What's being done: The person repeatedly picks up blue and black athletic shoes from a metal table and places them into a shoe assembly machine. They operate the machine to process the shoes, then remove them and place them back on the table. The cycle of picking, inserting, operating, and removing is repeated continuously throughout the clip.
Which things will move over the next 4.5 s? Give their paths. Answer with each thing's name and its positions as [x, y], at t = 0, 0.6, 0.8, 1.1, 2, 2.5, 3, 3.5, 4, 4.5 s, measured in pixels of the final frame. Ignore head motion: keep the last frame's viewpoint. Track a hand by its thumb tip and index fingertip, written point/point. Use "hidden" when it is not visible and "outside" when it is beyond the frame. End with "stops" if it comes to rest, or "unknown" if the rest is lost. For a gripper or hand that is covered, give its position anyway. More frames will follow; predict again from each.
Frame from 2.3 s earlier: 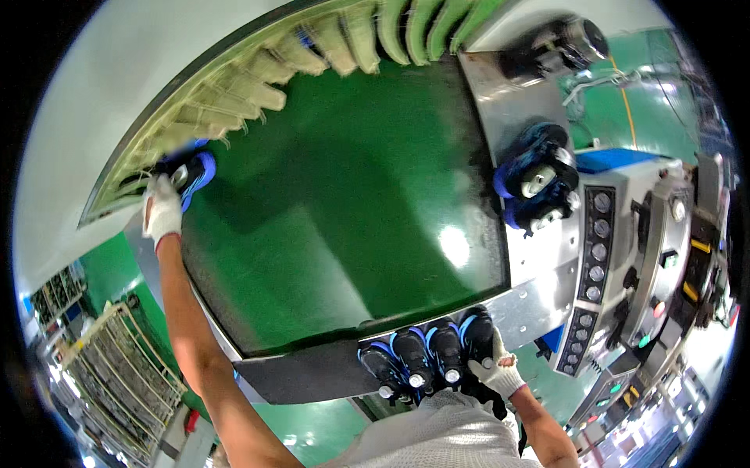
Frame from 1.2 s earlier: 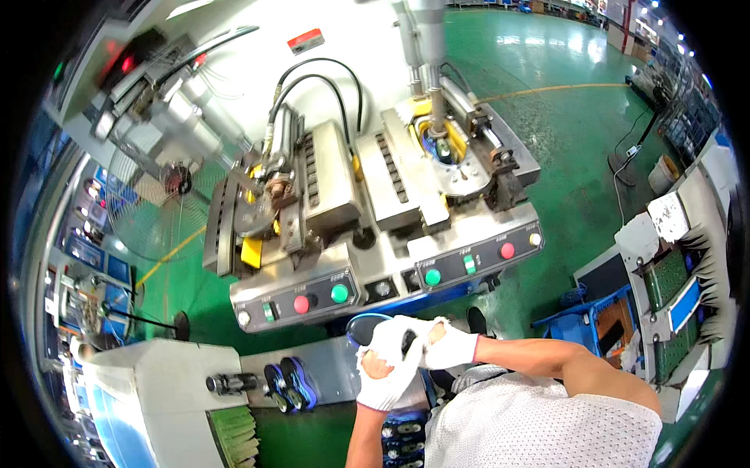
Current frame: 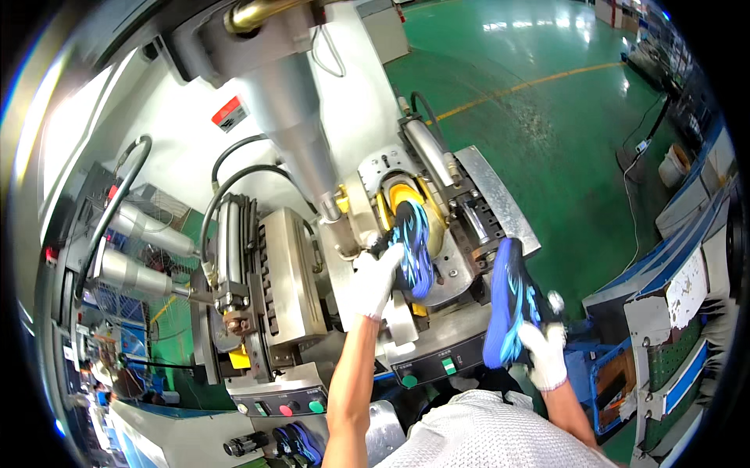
blue and black athletic shoe: [516, 302] [403, 212] [409, 212] [392, 210] stops
blue and black athletic shoe: [410, 248] [368, 463] outside [384, 463] [374, 458] [445, 428] [655, 417] [696, 381] hidden hidden
blue and black athletic shoe: outside outside outside outside outside [418, 432] [666, 386] [701, 323] [698, 342] hidden
left hand: [395, 254]/[387, 244] [369, 463]/outside [391, 462]/outside outside outside [431, 445]/[426, 442] [650, 391]/[663, 380] [692, 336]/[697, 305] [391, 444]/[380, 437] outside
right hand: [519, 327]/[518, 303] [401, 221]/[415, 213] [402, 217]/[419, 210] [401, 228]/[413, 191] [385, 467]/[383, 449] [452, 442]/[473, 432] [642, 431]/[645, 430] [693, 381]/[698, 390] [532, 394]/[532, 380] [486, 392]/[489, 379]

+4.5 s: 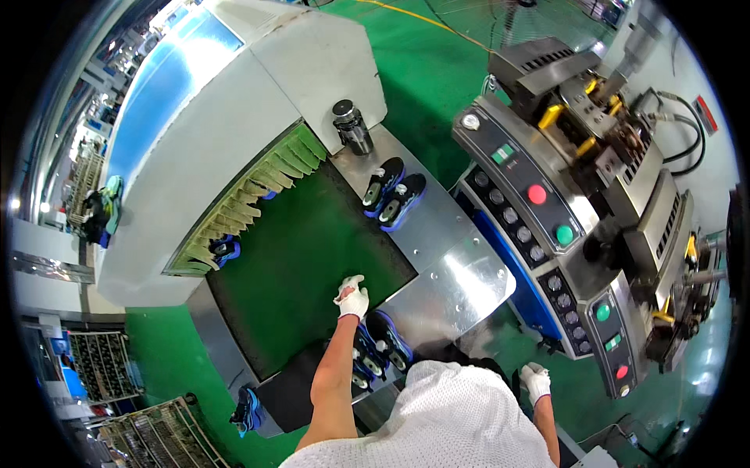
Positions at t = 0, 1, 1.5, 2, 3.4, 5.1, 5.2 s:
blue and black athletic shoe: [271, 193] [306, 206] [411, 287] [618, 258] [573, 125] hidden hidden
blue and black athletic shoe: hidden hidden [584, 124] [584, 124] [401, 298] [407, 321] [407, 321]
left hand: [363, 288]/[361, 276] [306, 225]/[294, 213] [391, 295]/[385, 270] [575, 162]/[575, 135] [415, 307]/[395, 307] [221, 265]/[210, 264] [224, 265]/[214, 264]
right hand: [524, 369]/[529, 365] [511, 357]/[520, 356] [447, 301]/[440, 295] [601, 293]/[591, 259] [582, 129]/[584, 134] [534, 342]/[552, 325] [530, 345]/[549, 327]

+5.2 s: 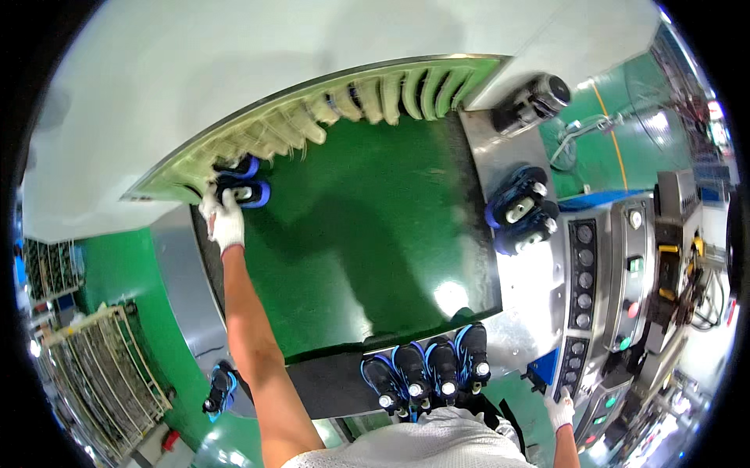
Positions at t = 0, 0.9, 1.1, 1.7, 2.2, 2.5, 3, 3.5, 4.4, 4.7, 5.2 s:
blue and black athletic shoe: [660, 395] [660, 395] [660, 395] [642, 364] [646, 403] [572, 380] [533, 308] [539, 329] [534, 420] outside outside
blue and black athletic shoe: [243, 193] [604, 447] outside outside [653, 417] [645, 363] [661, 385] stops
blue and black athletic shoe: [527, 228] [527, 228] [527, 228] [527, 228] [527, 228] [527, 228] [527, 228] [527, 228] [549, 402] outside outside
left hand: [228, 190]/[211, 184] [611, 431]/[633, 421] [637, 415]/[652, 402] [640, 364]/[646, 348] [637, 403]/[649, 383] [558, 391]/[556, 365] [527, 330]/[516, 310] [546, 258]/[546, 220] [534, 403]/[544, 383] outside outside
right hand: [548, 400]/[564, 389] [577, 431]/[581, 416] [595, 466]/[599, 448] outside/[579, 467] [645, 415]/[641, 409] [641, 357]/[638, 360] [635, 385]/[649, 385] [544, 362]/[564, 351] [530, 427]/[525, 419] outside outside

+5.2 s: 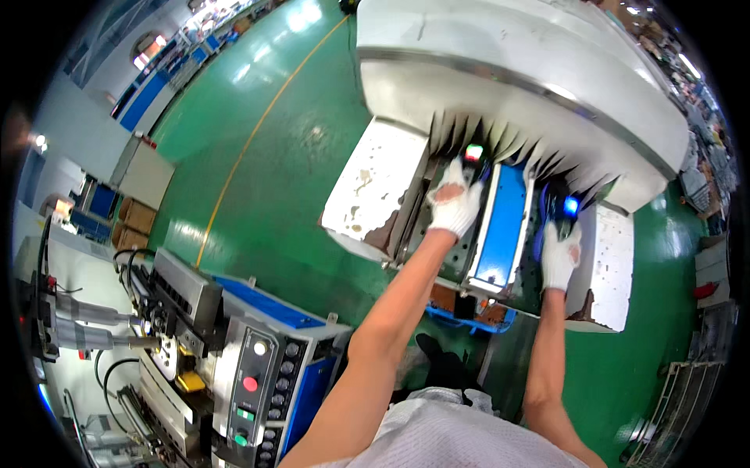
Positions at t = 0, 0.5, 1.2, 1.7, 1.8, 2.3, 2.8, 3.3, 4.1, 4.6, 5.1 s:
blue and black athletic shoe: [557, 213] [554, 230] hidden hidden hidden hidden hidden hidden hidden hidden hidden
blue and black athletic shoe: hidden hidden hidden hidden hidden hidden [164, 437] [164, 437] [167, 449] outside [345, 467]
blue and black athletic shoe: outside outside outside outside outside outside outside [203, 458] [196, 432] [168, 396] [175, 403]
left hand: [476, 186]/[455, 163] [349, 388]/[344, 381] outside outside outside outside outside [178, 460]/[171, 460] [173, 451]/[170, 457] outside [349, 458]/[359, 466]
right hand: [547, 224]/[576, 221] [387, 332]/[379, 314] [342, 407]/[333, 396] [333, 396]/[335, 384] [332, 406]/[335, 395] outside outside [218, 456]/[222, 447] [227, 442]/[208, 437] [170, 393]/[171, 389] [177, 403]/[179, 401]

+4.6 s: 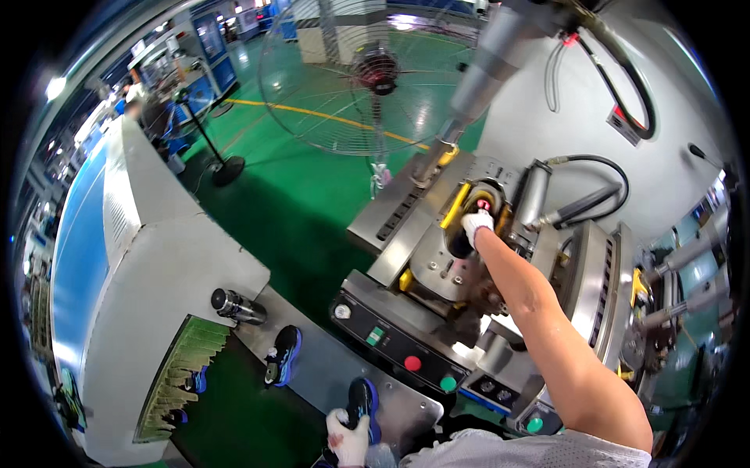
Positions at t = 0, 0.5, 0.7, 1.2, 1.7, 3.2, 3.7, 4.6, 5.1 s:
blue and black athletic shoe: [363, 407] [360, 440] [351, 452] [357, 457] [357, 457] hidden hidden hidden [351, 457]
blue and black athletic shoe: [615, 309] [615, 309] [615, 309] [615, 309] [615, 309] [615, 309] [579, 307] [370, 446] [373, 443]
blue and black athletic shoe: [476, 220] [446, 211] [439, 230] [439, 230] hidden hidden hidden hidden hidden
blue and black athletic shoe: [176, 417] [176, 417] [176, 417] [176, 417] [181, 434] [584, 441] [592, 447] [580, 306] [598, 320]
left hand: [366, 422]/[342, 414] [382, 450]/[363, 454] [369, 454]/[349, 457] [286, 456]/[266, 450] [174, 436]/[168, 434] [581, 355]/[579, 324] [578, 298]/[571, 283] [374, 447]/[346, 442] [374, 460]/[356, 452]
right hand: [466, 212]/[468, 212] [430, 202]/[431, 205] [428, 214]/[433, 205] [441, 385]/[441, 350] [479, 433]/[494, 406] [581, 461]/[569, 444] [581, 465]/[581, 452] [572, 295]/[579, 298] [489, 407]/[504, 374]

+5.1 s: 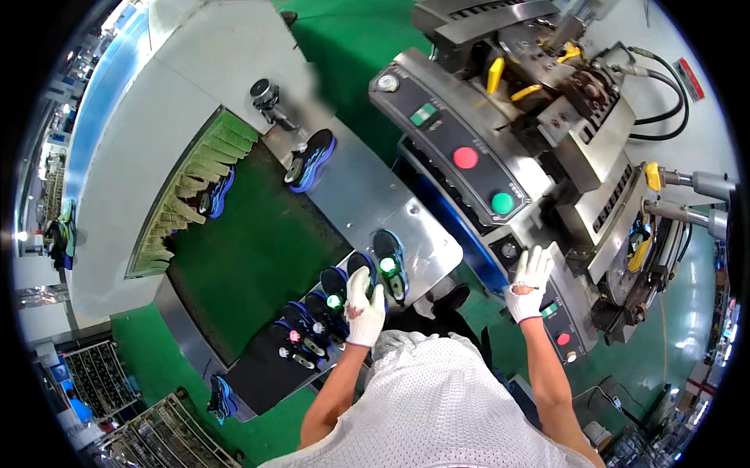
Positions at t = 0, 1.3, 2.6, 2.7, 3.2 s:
blue and black athletic shoe: [361, 276] [520, 367] outside stops
blue and black athletic shoe: [390, 264] [512, 396] outside stops
left hand: [384, 285]/[368, 270] [497, 381]/[521, 365] [414, 320]/[420, 303] [396, 310]/[398, 292] [366, 333]/[366, 314]
right hand: [513, 277]/[540, 247] [495, 403]/[482, 398] [471, 425]/[468, 427] [468, 425]/[461, 430] [465, 414]/[456, 422]

